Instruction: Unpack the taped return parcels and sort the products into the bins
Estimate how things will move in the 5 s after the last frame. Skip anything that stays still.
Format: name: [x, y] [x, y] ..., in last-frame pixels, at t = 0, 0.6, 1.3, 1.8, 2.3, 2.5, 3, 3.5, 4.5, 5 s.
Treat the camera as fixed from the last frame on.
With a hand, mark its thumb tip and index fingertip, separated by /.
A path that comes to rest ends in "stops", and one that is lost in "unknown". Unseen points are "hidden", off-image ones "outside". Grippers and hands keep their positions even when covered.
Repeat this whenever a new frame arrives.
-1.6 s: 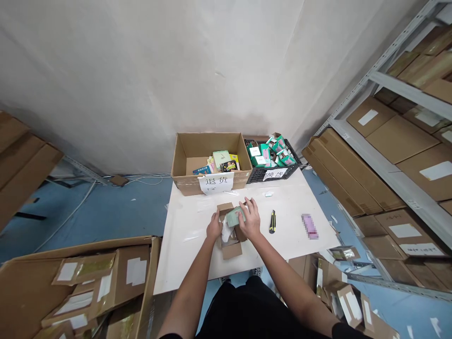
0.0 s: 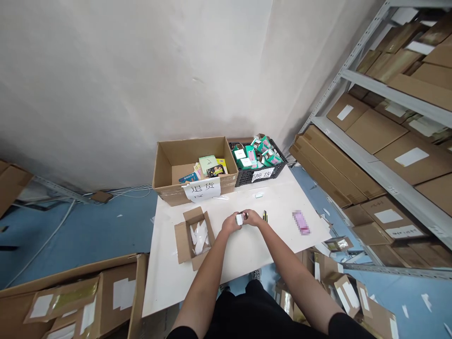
pink tumbler: hidden [246, 211] [258, 199] [270, 196] [272, 191] [270, 185] [270, 193] [264, 203] [248, 206] [243, 218]
left hand: [241, 228]/[240, 214] [243, 228]/[240, 215] [260, 204]/[245, 182] [280, 192]/[250, 167] [283, 187]/[250, 161] [280, 182]/[250, 156] [277, 186]/[257, 162] [272, 199]/[252, 174] [237, 219]/[235, 214] [242, 218]/[239, 217]
right hand: [245, 223]/[241, 219] [248, 211]/[249, 203] [256, 193]/[261, 185] [270, 215]/[267, 177] [273, 211]/[273, 176] [269, 206]/[277, 174] [267, 209]/[273, 177] [263, 197]/[261, 178] [251, 201]/[252, 192] [245, 222]/[243, 210]

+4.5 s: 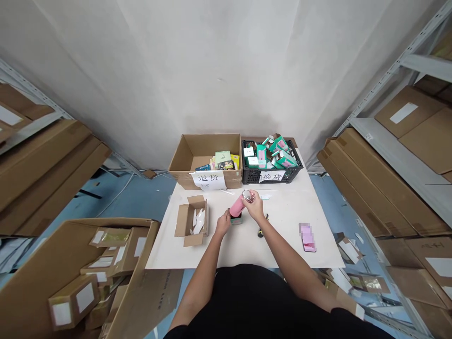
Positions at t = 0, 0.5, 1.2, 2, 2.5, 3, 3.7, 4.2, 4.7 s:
green product box: [236, 218] [237, 217] [237, 212] [281, 155] [291, 135] [279, 144] [283, 146] stops
pink tumbler: [240, 203] [237, 214] hidden hidden hidden hidden hidden hidden hidden
left hand: [231, 214]/[231, 209] [235, 214]/[235, 213] [234, 215]/[233, 211] [279, 160]/[276, 155] [294, 138]/[289, 136] [266, 158]/[267, 154] [262, 166]/[263, 161] unknown
right hand: [243, 199]/[248, 191] [238, 219]/[240, 207] [237, 213]/[241, 213] [280, 163]/[281, 159] [294, 138]/[294, 131] [283, 150]/[284, 142] [270, 157]/[274, 150] [270, 159]/[274, 150] [269, 168]/[274, 153]

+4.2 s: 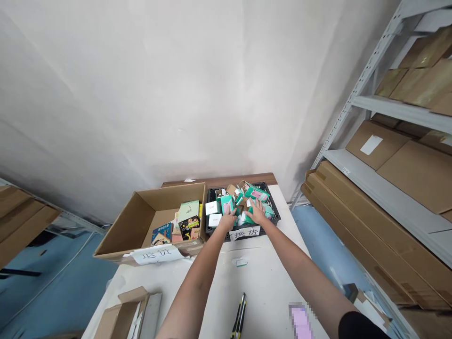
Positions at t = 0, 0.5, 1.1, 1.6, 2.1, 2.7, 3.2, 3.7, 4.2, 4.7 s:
small open cardboard box with white padding: [131, 316] [131, 316] [137, 332] [165, 315] [239, 293] outside hidden hidden hidden hidden
right hand: [244, 213]/[249, 200] [235, 237]/[239, 217] outside/[147, 322] outside outside unknown

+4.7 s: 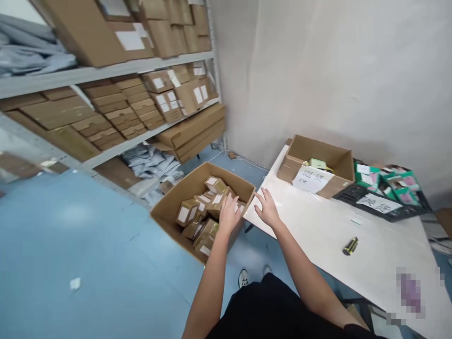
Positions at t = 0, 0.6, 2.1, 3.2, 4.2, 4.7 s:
small taped parcel with white label: hidden [210, 174] [210, 183] [331, 216] [325, 218] [323, 217]
black and yellow utility knife: [350, 246] [350, 246] [350, 246] [350, 246] [344, 240] [326, 209]
left hand: [239, 209]/[240, 198] [205, 200]/[203, 192] [212, 193]/[211, 187] [315, 223]/[317, 217] [310, 222]/[312, 208] [313, 226]/[314, 210]
right hand: [257, 206]/[255, 194] [221, 185]/[216, 177] [219, 189]/[217, 183] [335, 237]/[332, 224] [343, 240]/[345, 243] [328, 215]/[328, 208]

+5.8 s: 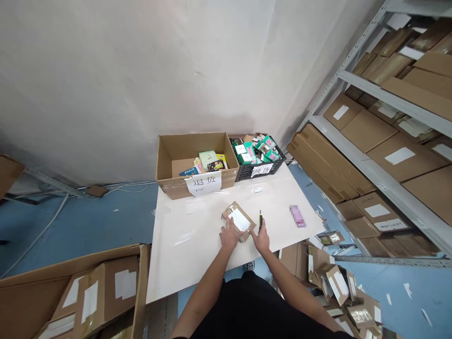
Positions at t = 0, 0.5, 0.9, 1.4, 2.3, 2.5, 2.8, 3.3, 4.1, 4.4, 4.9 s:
black and yellow utility knife: [260, 223] [255, 210] [257, 221] [254, 221] [254, 221] [256, 218] [251, 216] [254, 222] [248, 202] [254, 219] [255, 203]
left hand: [240, 231]/[232, 216] [239, 230]/[233, 216] [241, 228]/[238, 215] [242, 227]/[238, 216] [241, 228]/[238, 217] [240, 227]/[238, 216] [240, 228]/[238, 216] [240, 229]/[238, 218] [228, 231]/[227, 230] [234, 228]/[238, 216] [237, 226]/[232, 217]
right hand: [252, 229]/[261, 218] [253, 210]/[253, 209] [254, 216]/[256, 221] [254, 220]/[255, 223] [255, 222]/[256, 224] [256, 220]/[257, 222] [253, 218]/[254, 220] [255, 225]/[255, 225] [243, 207]/[249, 203] [248, 222]/[254, 219] [254, 207]/[255, 204]

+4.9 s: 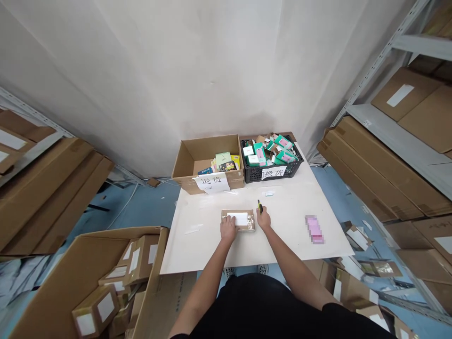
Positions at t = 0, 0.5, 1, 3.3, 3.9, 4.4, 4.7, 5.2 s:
small taped parcel with white label: [238, 221] [238, 219] [237, 218] [225, 218] [206, 225] [211, 227] stops
black and yellow utility knife: [260, 207] [257, 219] [259, 220] [236, 224] [219, 231] [209, 213] [212, 218] [226, 241]
left hand: [238, 227]/[235, 218] [239, 227]/[238, 216] [239, 225]/[237, 216] [221, 240]/[219, 223] [202, 234]/[201, 217] [210, 234]/[205, 218] stops
right hand: [257, 211]/[261, 208] [259, 222]/[257, 217] [259, 219]/[257, 216] [233, 216]/[236, 220] [213, 227]/[218, 230] [210, 217]/[212, 212] [211, 224]/[213, 219] [227, 245]/[228, 243]

